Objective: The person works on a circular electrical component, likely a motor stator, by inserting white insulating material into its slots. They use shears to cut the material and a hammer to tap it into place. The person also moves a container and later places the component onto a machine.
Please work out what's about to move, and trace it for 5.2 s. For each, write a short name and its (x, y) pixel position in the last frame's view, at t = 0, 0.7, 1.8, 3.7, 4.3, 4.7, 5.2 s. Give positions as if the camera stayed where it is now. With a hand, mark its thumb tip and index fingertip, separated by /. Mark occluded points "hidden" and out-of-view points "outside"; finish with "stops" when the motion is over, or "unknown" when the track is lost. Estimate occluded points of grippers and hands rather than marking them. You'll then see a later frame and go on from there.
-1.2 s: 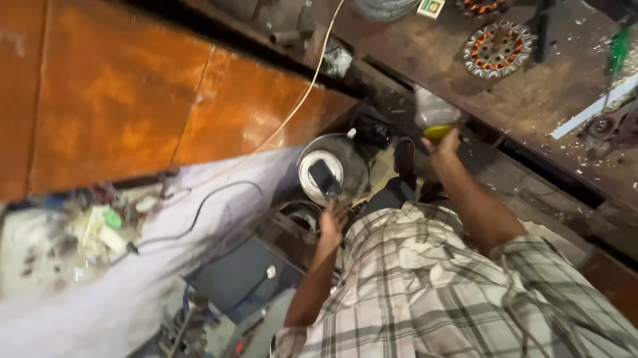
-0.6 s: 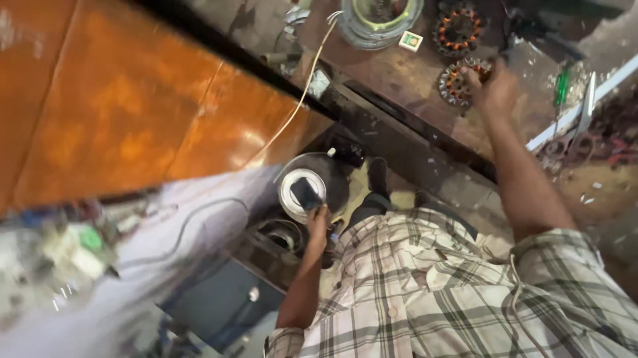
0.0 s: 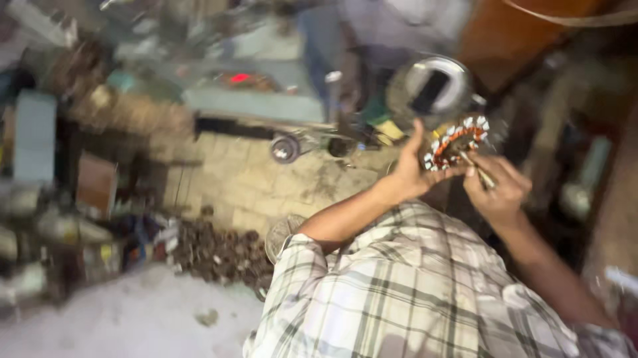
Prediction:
round stator with copper coils and white insulation: (457, 144) (328, 64) hidden hidden hidden hidden hidden
dark round handwheel: (285, 149) (285, 149) (280, 146) hidden (184, 109) (184, 109) hidden
left hand: (416, 123)/(461, 133) (300, 102)/(309, 92) (263, 136)/(260, 140) (187, 84)/(183, 80) (181, 33)/(196, 13) (216, 5)/(232, 3) (208, 1)/(209, 10)
right hand: (477, 165)/(478, 153) (329, 86)/(321, 67) (455, 136)/(468, 125) (262, 82)/(265, 60) (211, 56)/(209, 63) (212, 14)/(210, 33) (208, 24)/(209, 35)

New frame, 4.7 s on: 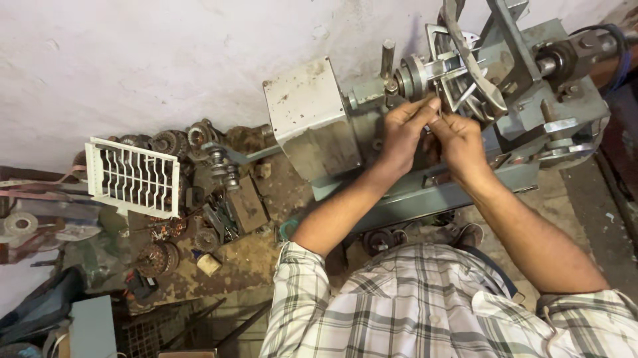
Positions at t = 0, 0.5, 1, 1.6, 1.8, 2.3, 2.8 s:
silver wrench: hidden hidden hidden (421, 118) (424, 123) (431, 136) hidden
left hand: (434, 105)/(440, 99) (426, 105)/(425, 113) (409, 90)/(410, 93) (396, 148)/(390, 133) (416, 106)/(409, 87) (422, 77)/(415, 64) (423, 75)/(412, 68)
right hand: (432, 115)/(428, 137) (428, 128)/(421, 141) (428, 129)/(436, 116) (412, 149)/(415, 133) (406, 108)/(411, 98) (409, 84)/(410, 75) (410, 82)/(406, 78)

